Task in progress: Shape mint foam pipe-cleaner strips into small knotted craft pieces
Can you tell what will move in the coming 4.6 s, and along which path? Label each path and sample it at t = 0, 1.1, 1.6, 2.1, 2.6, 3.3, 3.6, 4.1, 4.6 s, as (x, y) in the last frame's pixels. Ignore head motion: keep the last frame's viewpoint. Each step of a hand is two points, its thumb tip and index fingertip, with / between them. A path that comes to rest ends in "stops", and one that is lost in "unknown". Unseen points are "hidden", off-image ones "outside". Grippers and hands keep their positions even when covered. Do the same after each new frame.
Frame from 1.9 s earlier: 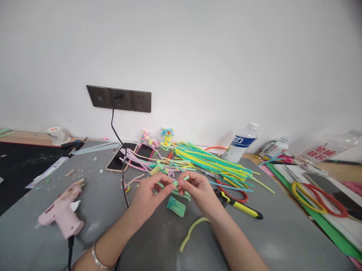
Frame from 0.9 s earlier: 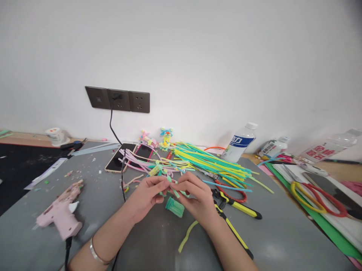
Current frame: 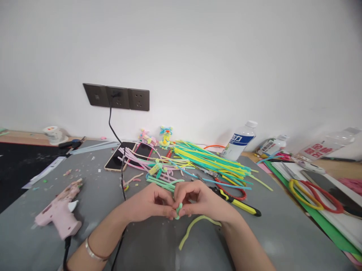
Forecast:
small knotted mint pipe-cleaner piece: (178, 211) (177, 194) (173, 181) (172, 183) (172, 185) (170, 185) (163, 193) (163, 193) (163, 196)
mint pipe-cleaner strip: hidden hidden (179, 191) (179, 191) (179, 191) (179, 191) (179, 191) (168, 186) (167, 170)
left hand: (180, 215)/(175, 220) (175, 193)/(177, 199) (169, 183)/(168, 190) (171, 185)/(170, 190) (172, 185)/(170, 189) (171, 186)/(170, 188) (162, 185)/(161, 190) (161, 196)/(158, 200) (164, 192)/(161, 191)
right hand: (178, 216)/(177, 211) (178, 190)/(177, 193) (179, 174)/(180, 176) (173, 181)/(173, 181) (173, 181)/(171, 185) (171, 182)/(171, 186) (172, 179)/(171, 182) (176, 188)/(176, 192) (177, 175)/(173, 172)

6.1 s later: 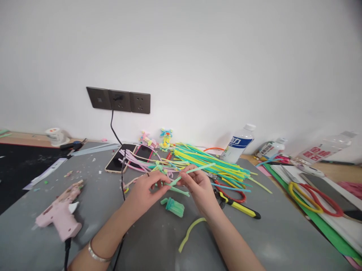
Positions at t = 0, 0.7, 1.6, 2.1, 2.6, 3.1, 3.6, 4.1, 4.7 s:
mint pipe-cleaner strip: (191, 171) (192, 175) (188, 175) (195, 183) (195, 181) (195, 177) (194, 180) (195, 184) (198, 186)
left hand: (167, 185)/(170, 185) (167, 185)/(170, 185) (172, 196)/(165, 203) (168, 188)/(162, 197) (168, 187)/(162, 195) (168, 186)/(170, 184) (168, 185)/(170, 183) (168, 184)/(170, 182) (171, 187)/(171, 185)
right hand: (181, 173)/(182, 175) (174, 181)/(174, 183) (173, 187)/(175, 190) (174, 183)/(179, 192) (174, 183)/(178, 188) (178, 178)/(178, 180) (174, 181)/(177, 182) (172, 182)/(177, 185) (174, 186)/(176, 187)

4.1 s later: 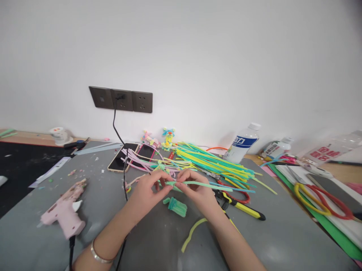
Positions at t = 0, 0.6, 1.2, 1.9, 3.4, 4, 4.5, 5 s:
mint pipe-cleaner strip: (198, 184) (202, 186) (203, 187) (203, 192) (202, 182) (200, 191) (191, 187) (189, 184)
left hand: (171, 184)/(173, 182) (173, 187)/(173, 185) (176, 197)/(174, 195) (178, 205)/(177, 204) (171, 184)/(171, 184) (175, 186)/(170, 194) (180, 211)/(174, 216) (180, 205)/(175, 211)
right hand: (175, 182)/(179, 185) (176, 186)/(179, 187) (179, 196)/(181, 197) (181, 208)/(183, 206) (181, 182)/(183, 184) (175, 190)/(176, 191) (178, 209)/(174, 201) (178, 202)/(178, 201)

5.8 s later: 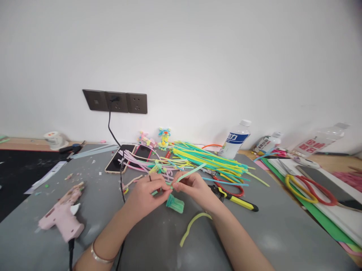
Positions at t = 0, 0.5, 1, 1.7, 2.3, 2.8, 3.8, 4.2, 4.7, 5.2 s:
mint pipe-cleaner strip: (186, 175) (191, 175) (189, 180) (192, 184) (188, 198) (187, 196) (182, 194) (180, 193) (183, 180) (182, 178)
left hand: (168, 188)/(168, 196) (171, 181)/(169, 184) (170, 179)/(165, 188) (172, 182)/(168, 190) (169, 179)/(168, 188) (170, 180)/(165, 189) (175, 206)/(171, 214) (177, 212)/(173, 220) (175, 192)/(175, 194) (171, 187)/(172, 192)
right hand: (171, 185)/(172, 189) (176, 178)/(177, 180) (172, 180)/(174, 183) (174, 182)/(176, 187) (174, 187)/(169, 187) (172, 187)/(172, 189) (173, 213)/(172, 198) (173, 211)/(175, 205) (172, 188)/(174, 188) (172, 183)/(175, 184)

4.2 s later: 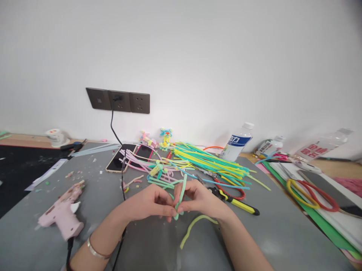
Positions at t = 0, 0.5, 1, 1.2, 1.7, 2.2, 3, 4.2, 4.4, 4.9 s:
mint pipe-cleaner strip: (182, 194) (185, 181) (184, 179) (184, 179) (183, 179) (181, 181) (180, 197) (177, 183) (176, 185) (176, 196)
left hand: (178, 213)/(174, 221) (176, 193)/(176, 195) (172, 188)/(173, 192) (171, 187)/(172, 195) (174, 192)/(170, 198) (175, 191)/(173, 198) (180, 206)/(178, 211) (174, 186)/(169, 193) (175, 189)/(172, 199) (179, 205)/(176, 213)
right hand: (175, 212)/(176, 207) (173, 189)/(175, 188) (174, 184)/(177, 185) (174, 184)/(176, 185) (173, 186)/(175, 187) (177, 183)/(176, 191) (179, 197)/(180, 202) (173, 186)/(175, 187) (173, 189)/(173, 185) (173, 198)/(173, 200)

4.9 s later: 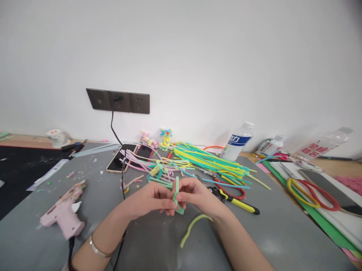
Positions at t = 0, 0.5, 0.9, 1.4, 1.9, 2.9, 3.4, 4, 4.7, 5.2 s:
mint pipe-cleaner strip: (176, 195) (177, 179) (177, 179) (173, 183) (171, 182) (175, 201) (173, 192) (173, 184) stops
left hand: (179, 204)/(176, 212) (175, 188)/(176, 196) (175, 185)/(175, 191) (172, 179)/(170, 187) (171, 179)/(168, 189) (177, 207)/(172, 212) (177, 192)/(167, 201) (174, 186)/(171, 193) (173, 188)/(174, 195) (170, 187)/(171, 194)
right hand: (173, 197)/(173, 199) (173, 182)/(176, 189) (175, 178)/(177, 183) (174, 187)/(176, 192) (176, 187)/(172, 190) (173, 208)/(170, 198) (173, 192)/(172, 189) (174, 183)/(178, 185) (178, 189)/(180, 186) (176, 186)/(178, 186)

